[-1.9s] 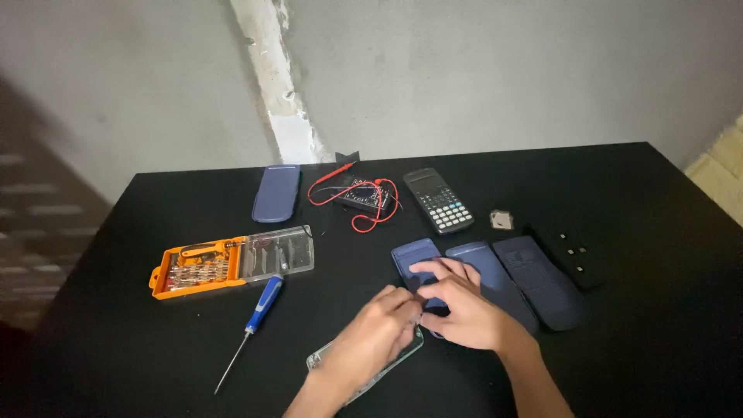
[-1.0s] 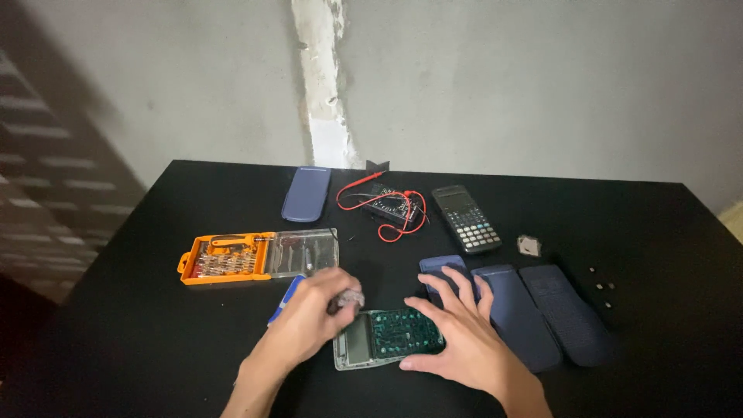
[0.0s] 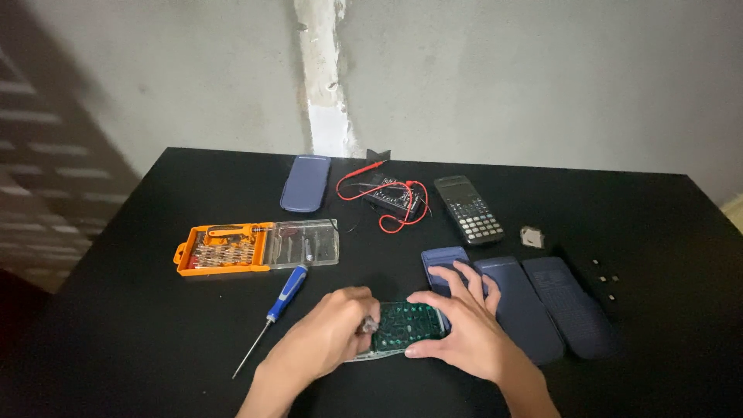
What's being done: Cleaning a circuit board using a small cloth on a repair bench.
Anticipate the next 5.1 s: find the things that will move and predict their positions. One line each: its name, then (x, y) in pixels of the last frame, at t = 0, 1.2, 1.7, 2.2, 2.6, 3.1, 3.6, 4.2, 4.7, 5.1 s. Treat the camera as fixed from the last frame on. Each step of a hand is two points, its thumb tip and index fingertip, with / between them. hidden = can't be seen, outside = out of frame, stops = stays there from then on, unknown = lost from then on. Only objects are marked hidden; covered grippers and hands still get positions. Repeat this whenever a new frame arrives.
small grey cloth: (368, 325) (293, 302) stops
green circuit board: (407, 326) (412, 316) (444, 319) (428, 297) (414, 311) (398, 322) (402, 325) stops
grey calculator front housing: (380, 338) (394, 344) (394, 344) (394, 344) (394, 344) (394, 336) stops
left hand: (356, 335)/(373, 332) (381, 346)/(387, 287) (389, 298)/(417, 284) (403, 336)/(390, 247) (374, 352)/(375, 281) (360, 355)/(359, 292) (364, 362)/(366, 300) (373, 359)/(371, 305) (374, 363)/(372, 306) (365, 366)/(365, 301)
right hand: (409, 356)/(409, 310) (408, 348)/(415, 295) (454, 292)/(414, 292) (422, 325)/(431, 263) (417, 345)/(410, 272) (421, 366)/(412, 279) (442, 362)/(427, 307) stops

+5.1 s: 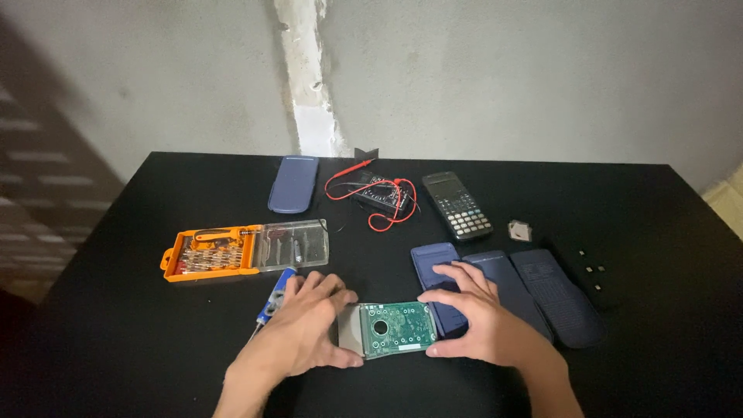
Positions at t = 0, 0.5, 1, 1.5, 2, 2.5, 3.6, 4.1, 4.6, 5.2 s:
small grey cloth: (275, 304) (275, 304) (275, 304) (275, 304) (275, 304) (275, 304) (275, 304) (275, 304) (307, 300) (378, 335)
left hand: (357, 366)/(356, 300) (357, 358)/(358, 306) (340, 369)/(346, 298) (338, 359)/(346, 318) (336, 362)/(346, 314) (337, 349)/(339, 314) (338, 360)/(341, 318) (339, 354)/(342, 301) (293, 324)/(303, 318) (349, 351)/(363, 332)
right hand: (432, 356)/(418, 304) (430, 354)/(417, 305) (430, 356)/(418, 299) (429, 352)/(418, 307) (428, 353)/(418, 307) (430, 352)/(420, 307) (429, 353)/(419, 307) (430, 353)/(420, 307) (430, 355)/(419, 305) (415, 358)/(413, 312)

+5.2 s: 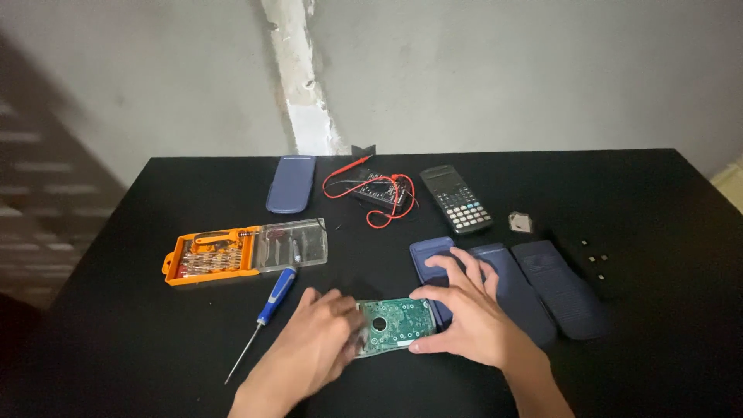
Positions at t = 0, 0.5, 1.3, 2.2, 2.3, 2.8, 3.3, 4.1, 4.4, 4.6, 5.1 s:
small grey cloth: (362, 331) (350, 309) (378, 311) (403, 317) (407, 333) (402, 318) (385, 333) (391, 319) (405, 324) (401, 323) (381, 330)
green circuit board: (396, 324) (396, 324) (398, 324) (415, 320) (418, 317) (416, 320) (406, 320) (410, 322) (419, 320) (417, 319) (407, 322)
grey calculator front housing: (381, 329) (379, 328) (384, 328) (380, 325) (380, 325) (386, 326) (395, 327) (396, 329) (380, 325) (381, 325) (391, 327)
left hand: (349, 348)/(363, 328) (350, 325)/(358, 304) (367, 321)/(380, 306) (398, 329)/(398, 320) (405, 344)/(406, 332) (395, 327)/(396, 318) (386, 343)/(384, 330) (388, 333)/(387, 323) (402, 334)/(402, 322) (398, 332)/(397, 321) (381, 341)/(383, 329)

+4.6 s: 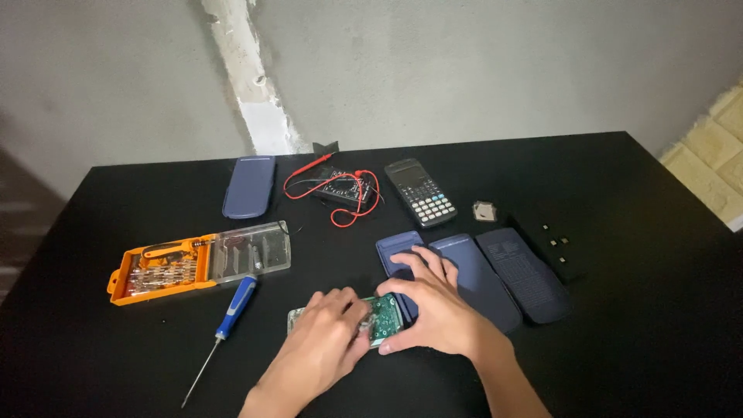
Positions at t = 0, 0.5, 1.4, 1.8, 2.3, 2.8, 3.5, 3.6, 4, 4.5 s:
small grey cloth: (366, 324) (345, 332) (354, 330) (367, 326) (393, 324) (362, 333) (353, 328) (340, 336) stops
green circuit board: (384, 317) (374, 321) (376, 323) (381, 323) (391, 335) (381, 320) (379, 321) (372, 323) (355, 312) (374, 323)
grey calculator front housing: (348, 326) (358, 328) (355, 332) (348, 328) (347, 326) (348, 326) (363, 331) (355, 331) (342, 330) (356, 333)
left hand: (365, 332)/(364, 321) (348, 343)/(351, 330) (347, 343)/(366, 324) (363, 328)/(377, 324) (389, 327)/(406, 317) (350, 340)/(365, 338) (353, 340)/(365, 329) (336, 353)/(349, 337) (399, 345)/(400, 344) (333, 352)/(343, 348)
right hand: (385, 351)/(380, 301) (397, 351)/(387, 293) (402, 347)/(388, 301) (400, 347)/(390, 303) (404, 349)/(390, 295) (410, 342)/(389, 300) (410, 342)/(390, 298) (410, 340)/(390, 299) (406, 334)/(389, 296) (410, 340)/(387, 301)

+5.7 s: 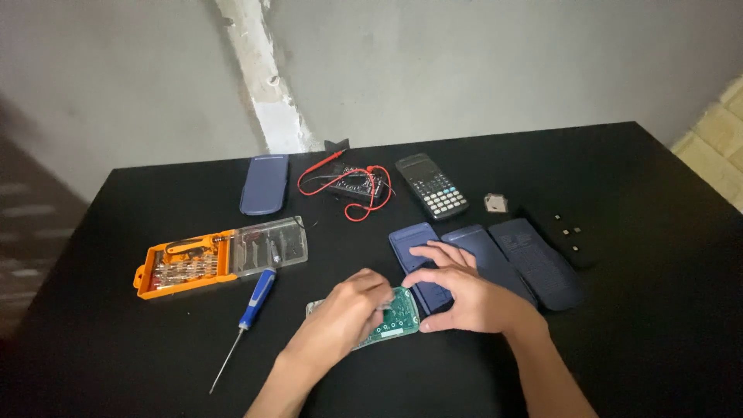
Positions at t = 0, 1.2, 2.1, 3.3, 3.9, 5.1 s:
small grey cloth: (384, 304) (331, 306) (339, 306) (345, 308) (317, 304) (331, 284)
green circuit board: (396, 316) (367, 314) (353, 330) stops
grey calculator front housing: (369, 320) (351, 321) (335, 341) stops
left hand: (375, 308)/(377, 317) (327, 312)/(337, 306) (317, 292)/(340, 289) (325, 294)/(332, 287) (284, 275)/(291, 280) (318, 294)/(322, 272)
right hand: (425, 330)/(406, 291) (368, 341)/(366, 298) (356, 313)/(355, 280) (369, 281)/(369, 285) (333, 311)/(325, 297) (338, 294)/(332, 271)

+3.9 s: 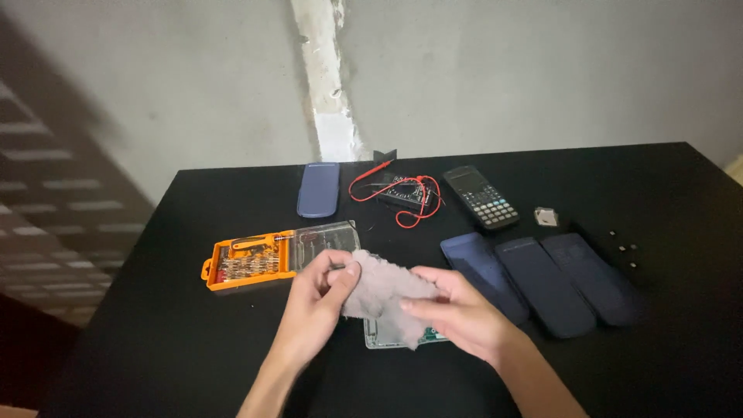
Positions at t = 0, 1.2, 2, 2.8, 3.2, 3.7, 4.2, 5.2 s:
small grey cloth: (385, 297) (398, 279) (395, 304) (386, 297) (392, 300) (394, 298) (400, 302) (403, 308)
green circuit board: (432, 336) (432, 336) (432, 336) (427, 314) stops
grey calculator front housing: (389, 339) (389, 339) (389, 339) (408, 318) (409, 318) (408, 319) (408, 321) (414, 320)
left hand: (357, 267)/(361, 273) (387, 287)/(390, 267) (402, 307)/(399, 301) (378, 305)/(397, 276) (380, 304)/(383, 305) (386, 301)/(385, 300) (394, 307)/(393, 305) (394, 329)/(398, 320)
right hand: (400, 305)/(390, 291) (404, 289)/(399, 267) (414, 285)/(418, 269) (417, 343)/(405, 299) stops

